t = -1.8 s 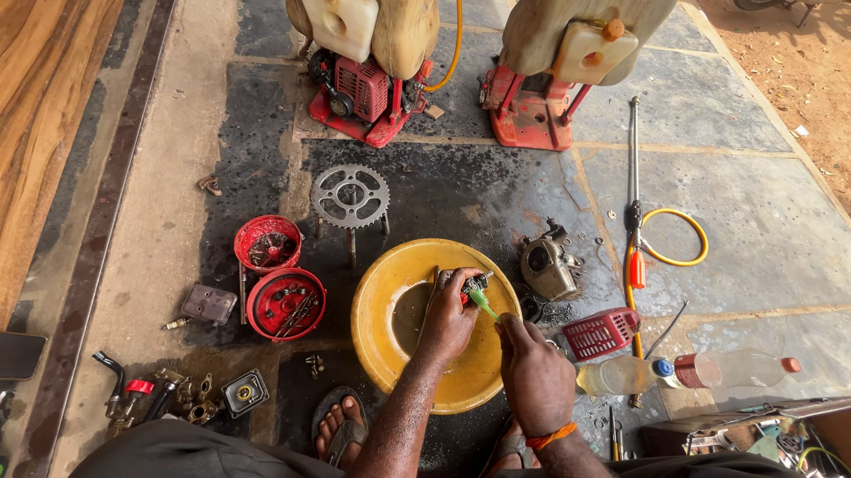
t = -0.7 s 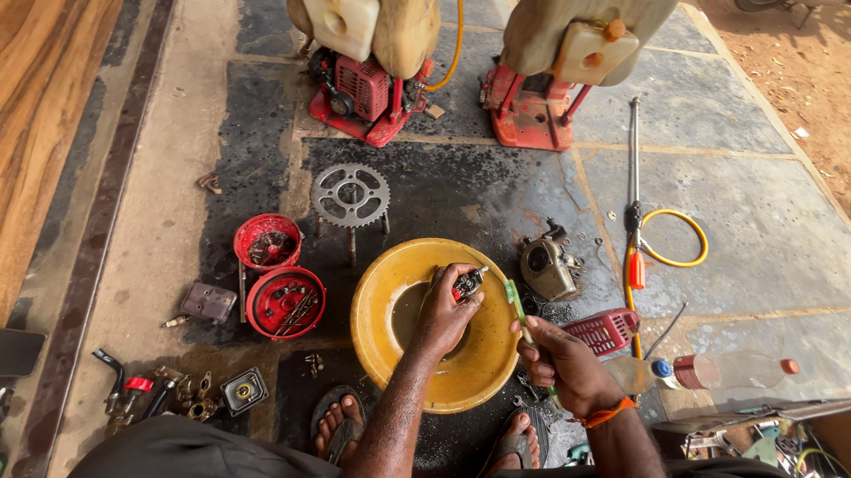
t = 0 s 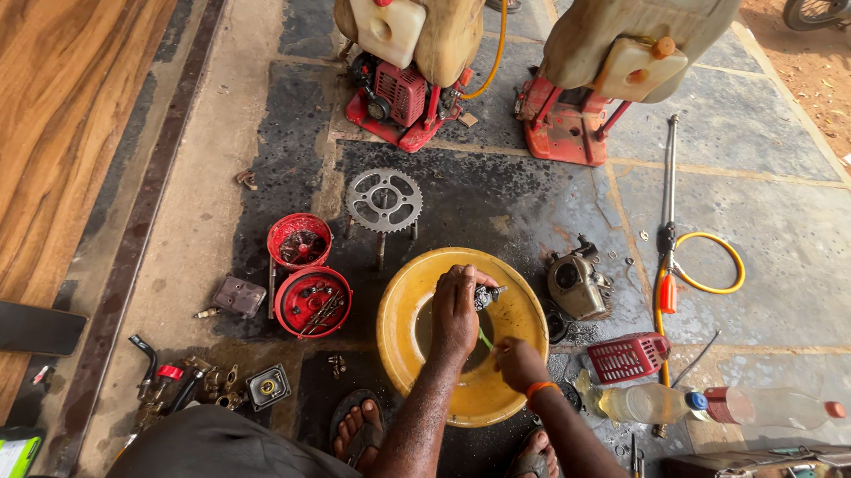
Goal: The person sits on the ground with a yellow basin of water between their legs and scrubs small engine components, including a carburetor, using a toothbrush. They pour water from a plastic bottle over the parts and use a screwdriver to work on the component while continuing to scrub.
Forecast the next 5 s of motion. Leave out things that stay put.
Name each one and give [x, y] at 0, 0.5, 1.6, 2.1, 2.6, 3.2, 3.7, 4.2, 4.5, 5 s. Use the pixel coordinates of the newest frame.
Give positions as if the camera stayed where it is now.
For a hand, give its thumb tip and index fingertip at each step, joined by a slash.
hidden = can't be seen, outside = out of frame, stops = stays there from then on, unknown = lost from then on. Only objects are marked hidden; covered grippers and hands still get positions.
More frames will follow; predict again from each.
small metal carburetor: [484, 296] [498, 307] [481, 304] [477, 305] [469, 317] [473, 319] [494, 310] [498, 308] stops
green toothbrush: [487, 341] [525, 329] [528, 345] [498, 372] stops
clear plastic bottle with blue cap: [648, 404] [648, 404] [648, 404] [648, 404] [648, 404] [670, 392] [791, 265] [674, 267] [747, 260] [734, 263]
left hand: [469, 267]/[486, 284] [484, 276]/[499, 298] [460, 265]/[488, 292] [458, 269]/[479, 292] [475, 294]/[466, 294] [462, 284]/[485, 293] [499, 282]/[503, 283] [486, 275]/[506, 283] [490, 277]/[510, 280] [487, 275]/[513, 279]
right hand: [484, 340]/[481, 342] [528, 348]/[533, 340] [538, 350]/[520, 357] [504, 363]/[509, 351] [662, 431]/[603, 403] [701, 370]/[660, 350] [684, 274]/[704, 239] [579, 293]/[587, 273] [618, 285]/[643, 250] [616, 293]/[636, 255]

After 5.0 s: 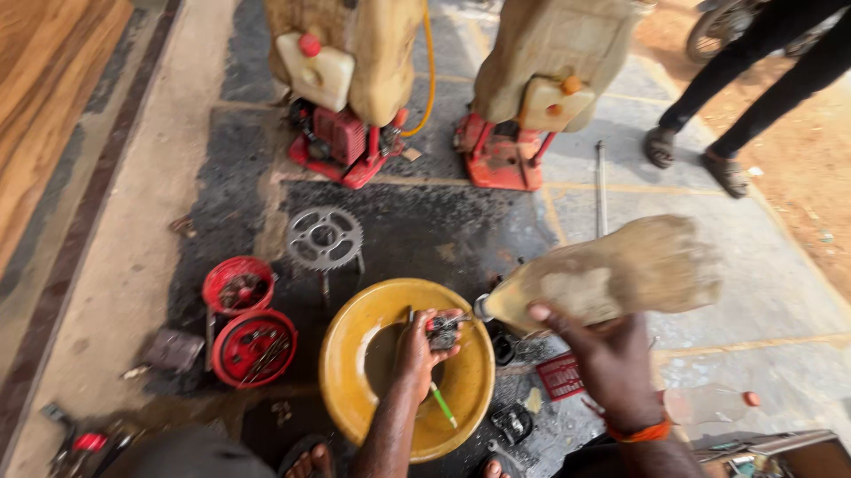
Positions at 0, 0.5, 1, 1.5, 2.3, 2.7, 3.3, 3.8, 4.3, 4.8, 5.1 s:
small metal carburetor: [443, 332] [446, 332] [455, 316] [455, 320] [447, 329] [455, 330] [476, 331] [461, 338] [465, 345] [474, 350] [476, 353]
clear plastic bottle with blue cap: [609, 276] [572, 283] [596, 289] [611, 299] [623, 303] [634, 296] [663, 293] [632, 286] [673, 279] [643, 297] [637, 304]
left hand: [428, 304]/[455, 305] [462, 328]/[462, 311] [470, 324]/[457, 289] [446, 303]/[458, 306] [437, 295]/[467, 311] [463, 310]/[459, 302] [470, 313]/[481, 303] [478, 327]/[459, 301] [469, 310]/[480, 298] [481, 320]/[489, 305] [479, 320]/[497, 314]
right hand: [532, 311]/[550, 274] [510, 320]/[530, 279] [535, 324]/[558, 285] [543, 334]/[570, 295] [560, 334]/[580, 290] [572, 323]/[596, 283] [587, 318]/[616, 276] [630, 274]/[612, 266] [643, 282]/[641, 263] [563, 326]/[588, 295] [558, 334]/[586, 299]

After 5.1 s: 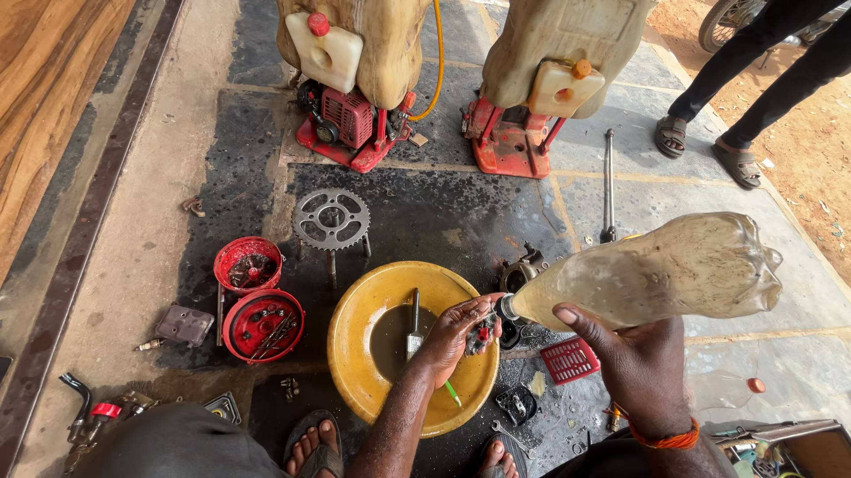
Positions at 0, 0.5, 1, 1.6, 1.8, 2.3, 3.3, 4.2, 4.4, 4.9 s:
small metal carburetor: [481, 333] [471, 336] [459, 335] [462, 325] [456, 323] [450, 331] [467, 306] [464, 323] [459, 329] [457, 338]
clear plastic bottle with blue cap: [645, 278] [662, 297] [682, 302] [658, 302] [670, 304] [665, 274] [659, 281] [668, 282] [665, 283] [662, 278]
left hand: [485, 301]/[503, 296] [484, 315]/[502, 305] [463, 308]/[490, 301] [475, 300]/[490, 288] [458, 293]/[486, 285] [450, 290]/[458, 306] [479, 311]/[466, 292] [461, 284]/[479, 310] [457, 287]/[477, 309] [457, 295]/[492, 301]
right hand: [564, 311]/[593, 278] [570, 339]/[600, 292] [578, 332]/[618, 280] [569, 334]/[604, 284] [578, 333]/[614, 281] [585, 299]/[606, 265] [570, 310]/[596, 268] [583, 315]/[620, 261] [581, 315]/[617, 264] [575, 315]/[610, 261]

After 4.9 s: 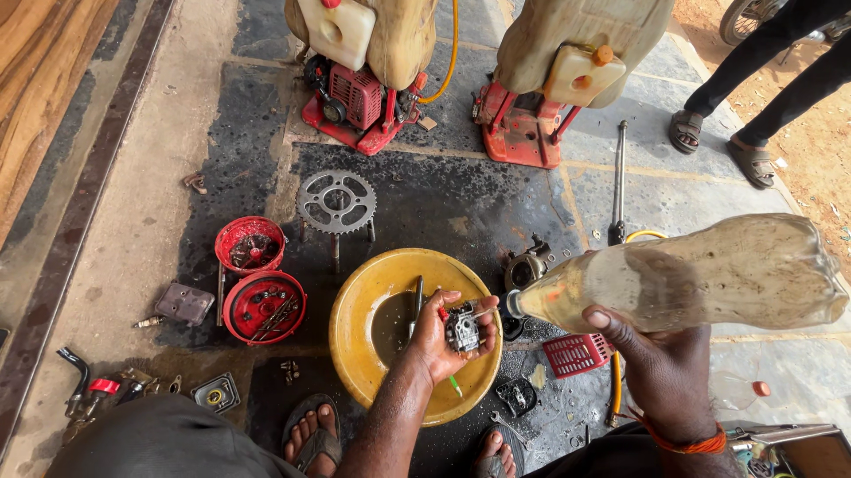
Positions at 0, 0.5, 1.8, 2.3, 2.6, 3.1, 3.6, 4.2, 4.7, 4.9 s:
small metal carburetor: [461, 329] [456, 320] [482, 310] [469, 315] [416, 313] [422, 320] [426, 324] [419, 293] [419, 320] [415, 313]
clear plastic bottle with blue cap: [682, 279] [642, 293] [796, 322] [702, 296] [780, 343] [672, 413] [655, 401] [610, 405] stops
left hand: [463, 285]/[498, 293] [440, 278]/[480, 295] [483, 310]/[491, 295] [467, 288]/[481, 294] [414, 283]/[434, 295] [420, 287]/[442, 300] [423, 290]/[443, 311] [425, 250]/[452, 277] [429, 323]/[418, 310] [447, 311]/[424, 309]
right hand: [589, 313]/[628, 259] [562, 331]/[592, 277] [609, 293]/[649, 255] [698, 265]/[634, 264] [729, 313]/[659, 320] [637, 381]/[593, 379] [635, 360]/[599, 355] [735, 421]/[697, 398] [803, 388]/[753, 345] [652, 379]/[630, 362]

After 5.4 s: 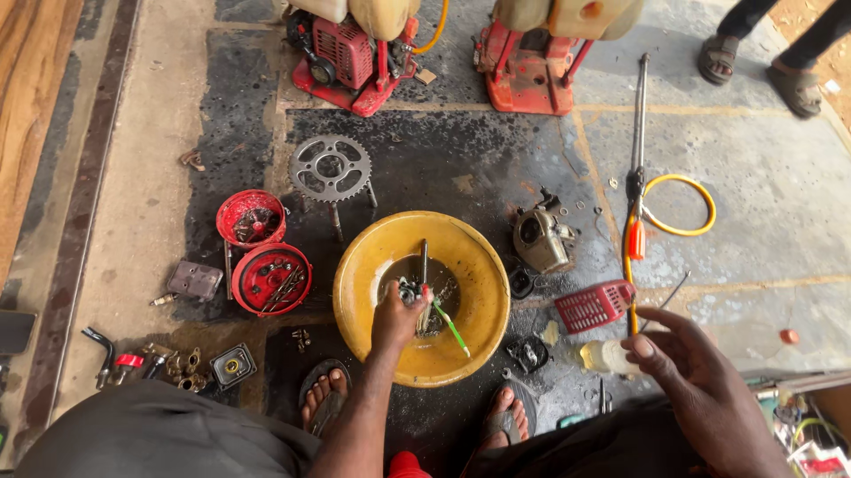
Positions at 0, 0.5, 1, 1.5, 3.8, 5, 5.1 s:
small metal carburetor: [410, 292] [486, 241] [407, 297] [416, 291] [217, 455] hidden hidden
left hand: [453, 278]/[422, 252] [510, 272]/[503, 207] [439, 282]/[429, 281] [417, 281]/[412, 272] [131, 370]/[128, 384] [375, 243]/[375, 250] [377, 245]/[378, 253]
right hand: [637, 339]/[639, 313] [616, 340]/[621, 313] [609, 345]/[619, 305] [580, 356]/[594, 307] [563, 284]/[559, 273] [515, 353]/[527, 346] [522, 349]/[533, 344]

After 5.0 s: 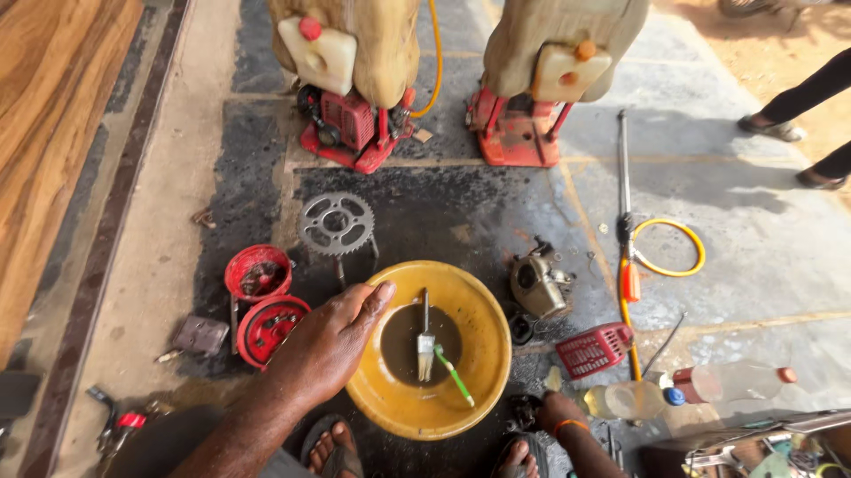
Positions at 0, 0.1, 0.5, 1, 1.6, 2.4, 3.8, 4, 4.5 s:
black plastic air filter housing: [527, 412] [528, 411] [517, 322] [449, 345] [400, 326] [394, 323] [427, 310] [479, 319] [446, 292]
left hand: [380, 295]/[379, 301] [382, 297]/[382, 304] [437, 260]/[419, 263] [462, 321]/[462, 326] [399, 301]/[407, 296] [389, 296]/[399, 297] [434, 297]/[438, 282] [474, 322]/[475, 285] [456, 308]/[462, 275]
right hand: [520, 401]/[531, 394] [527, 398]/[538, 391] [520, 311]/[513, 317] [451, 330]/[449, 331] [418, 404]/[424, 401] [468, 331]/[464, 341] [410, 383]/[432, 350] [421, 381]/[436, 362] [413, 391]/[435, 365]

